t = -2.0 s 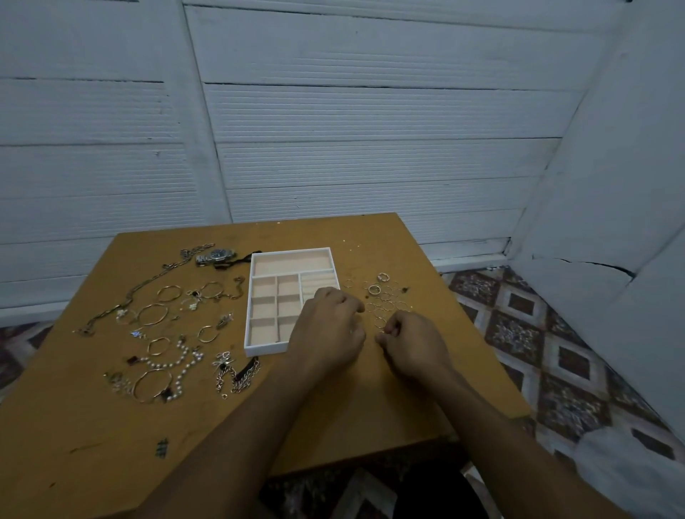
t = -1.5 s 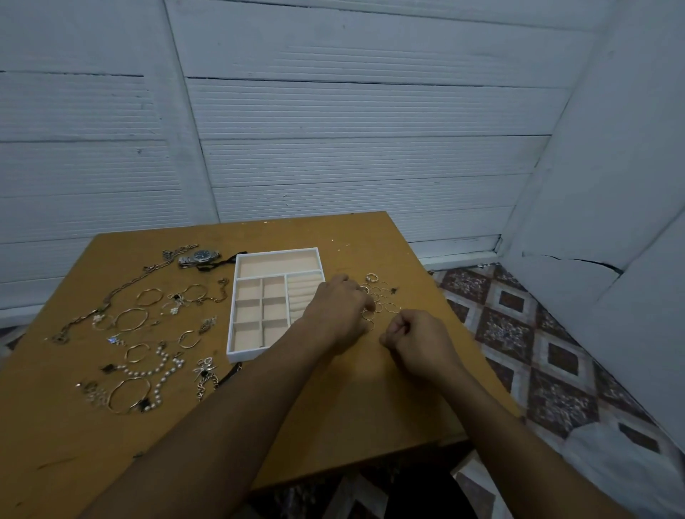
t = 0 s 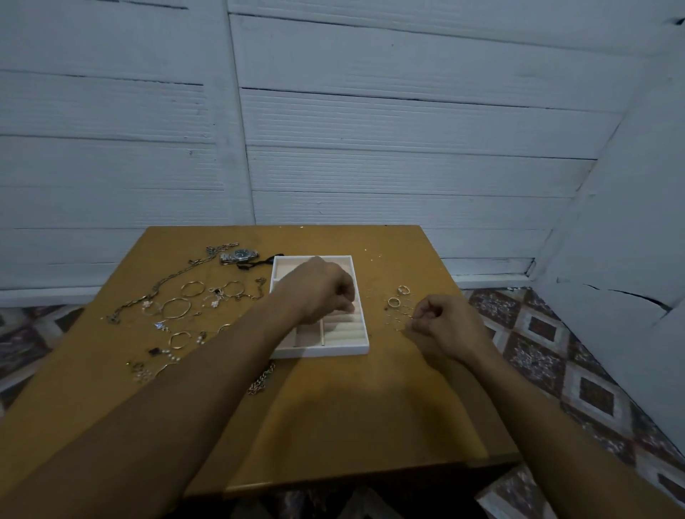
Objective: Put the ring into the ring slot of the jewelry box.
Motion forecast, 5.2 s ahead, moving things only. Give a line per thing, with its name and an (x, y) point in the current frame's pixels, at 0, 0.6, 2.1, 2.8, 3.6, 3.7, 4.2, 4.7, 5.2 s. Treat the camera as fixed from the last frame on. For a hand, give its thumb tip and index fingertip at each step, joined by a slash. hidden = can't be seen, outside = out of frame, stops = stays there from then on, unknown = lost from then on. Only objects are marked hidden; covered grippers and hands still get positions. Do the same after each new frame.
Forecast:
thin gold ring: (410, 317) (338, 280) (325, 288) (332, 288) (341, 287) stops
thin gold ring: (351, 304) (296, 296) (299, 297) (328, 283) (335, 287) hidden hidden hidden hidden
left hand: (355, 306)/(351, 301) (294, 289)/(297, 286) (298, 289)/(299, 288) (326, 275)/(327, 275) (322, 297)/(339, 283) (319, 305)/(338, 285) (331, 290)/(342, 284) (368, 281)/(369, 277) (369, 291)/(370, 286)
right hand: (410, 322)/(414, 323) (341, 277)/(336, 278) (334, 283)/(321, 283) (371, 283)/(361, 279) (393, 296)/(381, 293) (394, 298)/(383, 296) (404, 294)/(394, 292) (427, 291)/(418, 293) (404, 304)/(406, 303)

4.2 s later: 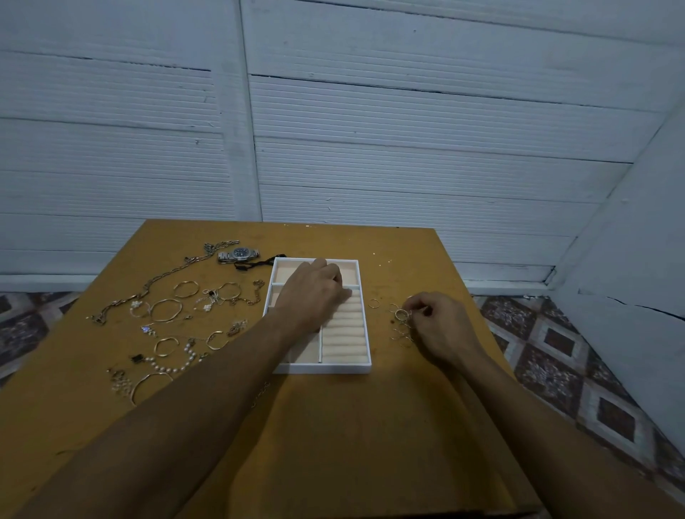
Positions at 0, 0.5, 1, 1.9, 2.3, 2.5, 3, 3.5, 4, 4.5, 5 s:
thin gold ring: hidden hidden hidden (339, 286) (322, 293) (321, 296) (325, 293) (324, 292) (325, 292) hidden hidden
thin gold ring: hidden hidden hidden hidden (383, 305) (360, 290) (351, 293) stops
left hand: (335, 298)/(347, 292) (376, 291)/(377, 286) (377, 301)/(378, 295) (339, 278)/(341, 274) (321, 289)/(324, 287) (317, 291)/(321, 289) (324, 287)/(326, 285) (324, 283)/(327, 282) (325, 283)/(328, 282) (333, 285)/(338, 287) (319, 299)/(337, 289)
right hand: (416, 307)/(404, 304) (440, 305)/(430, 307) (415, 318)/(416, 317) (416, 321)/(418, 323) (385, 300)/(386, 300) (364, 284)/(361, 286) (355, 285)/(351, 286) (356, 297)/(353, 288) (357, 297)/(351, 285) (364, 297)/(356, 275) (386, 299)/(374, 279)

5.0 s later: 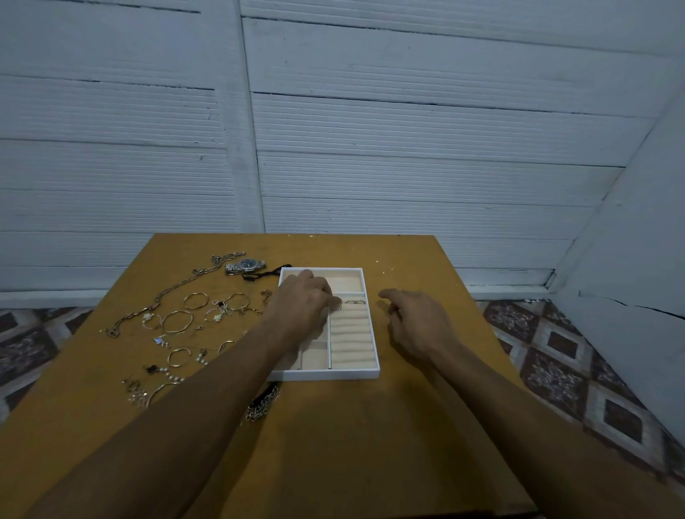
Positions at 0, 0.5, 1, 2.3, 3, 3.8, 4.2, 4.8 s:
thin gold ring: hidden hidden hidden hidden (415, 338) (404, 327) (403, 326) (367, 305)
left hand: (326, 306)/(343, 296) (335, 313)/(345, 295) (386, 310)/(383, 303) (406, 331)/(405, 328) (343, 293)/(342, 291) (334, 313)/(353, 294) (338, 309)/(357, 294) (333, 310)/(342, 294)
right hand: (391, 305)/(379, 285) (420, 299)/(410, 291) (437, 335)/(428, 335) (420, 340)/(419, 337) (412, 328)/(420, 327) (408, 325)/(405, 329) (412, 326)/(407, 330) (373, 296)/(369, 302)

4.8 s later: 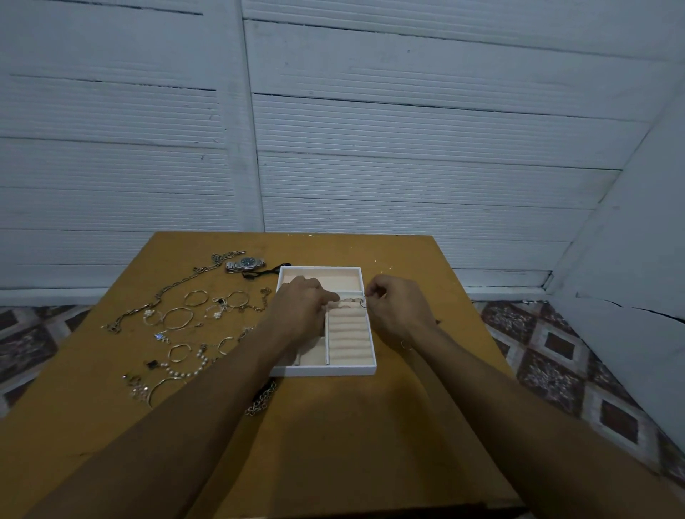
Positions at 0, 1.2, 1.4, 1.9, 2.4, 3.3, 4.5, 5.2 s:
thin gold ring: hidden hidden hidden hidden hidden (382, 323) (312, 310) (340, 307)
thin gold ring: hidden hidden hidden hidden hidden (438, 337) (344, 311) (346, 308)
left hand: (331, 307)/(340, 292) (324, 305)/(329, 295) (334, 306)/(338, 298) (406, 337)/(399, 331) (412, 333)/(397, 323) (388, 305)/(387, 304) (311, 295)/(310, 293) (339, 296)/(338, 294)
right hand: (369, 295)/(366, 300) (362, 303)/(349, 298) (366, 303)/(360, 298) (445, 342)/(436, 340) (434, 348)/(437, 348) (444, 335)/(436, 338) (351, 301)/(345, 304) (353, 301)/(347, 305)

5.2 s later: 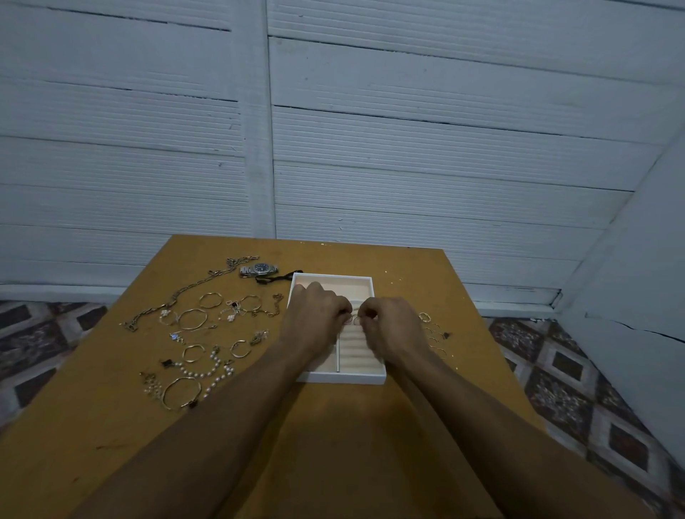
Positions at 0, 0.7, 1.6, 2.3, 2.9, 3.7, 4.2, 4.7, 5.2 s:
thin gold ring: (359, 317) (387, 304) (365, 314) (353, 322) (359, 324) stops
left hand: (352, 305)/(351, 303) (352, 309)/(353, 306) (338, 327)/(347, 303) (325, 325)/(329, 313) (345, 319)/(353, 306) (419, 332)/(402, 328) (422, 340)/(417, 337) (421, 345)/(413, 338) (423, 346)/(423, 343)
right hand: (366, 311)/(359, 314) (394, 295)/(388, 295) (373, 311)/(367, 312) (361, 318)/(349, 313) (407, 324)/(398, 315) (435, 349)/(439, 351) (439, 351)/(443, 357) stops

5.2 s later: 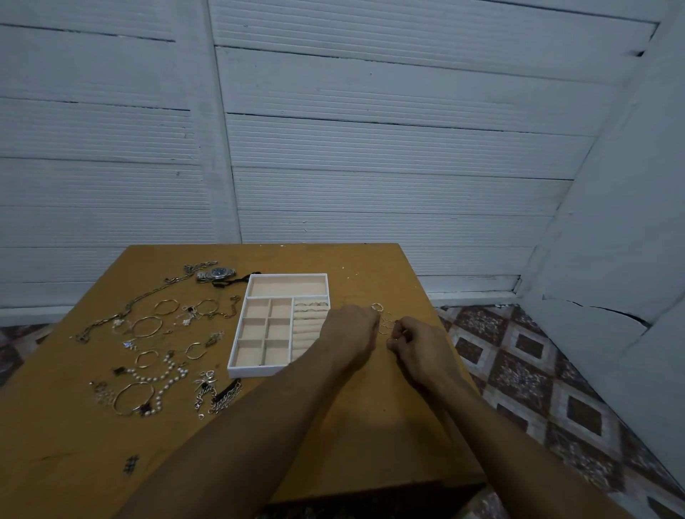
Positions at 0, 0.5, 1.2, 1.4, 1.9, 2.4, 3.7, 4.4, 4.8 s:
thin gold ring: hidden (302, 314) (277, 318) (280, 319) (283, 322) (287, 321) (302, 321) stops
thin gold ring: hidden (354, 318) (320, 314) stops
left hand: (372, 333)/(373, 330) (302, 311)/(302, 310) (278, 309)/(279, 311) (279, 311)/(280, 311) (284, 315)/(282, 314) (286, 311)/(288, 310) (290, 336)/(303, 319) (323, 291)/(330, 286) (383, 320)/(378, 317)
right hand: (391, 338)/(394, 340) (358, 314)/(356, 315) (324, 307)/(320, 309) (322, 306)/(317, 304) (322, 306)/(317, 305) (322, 320)/(316, 307) (398, 314)/(392, 309) (400, 318)/(396, 316) (393, 319)/(391, 317)

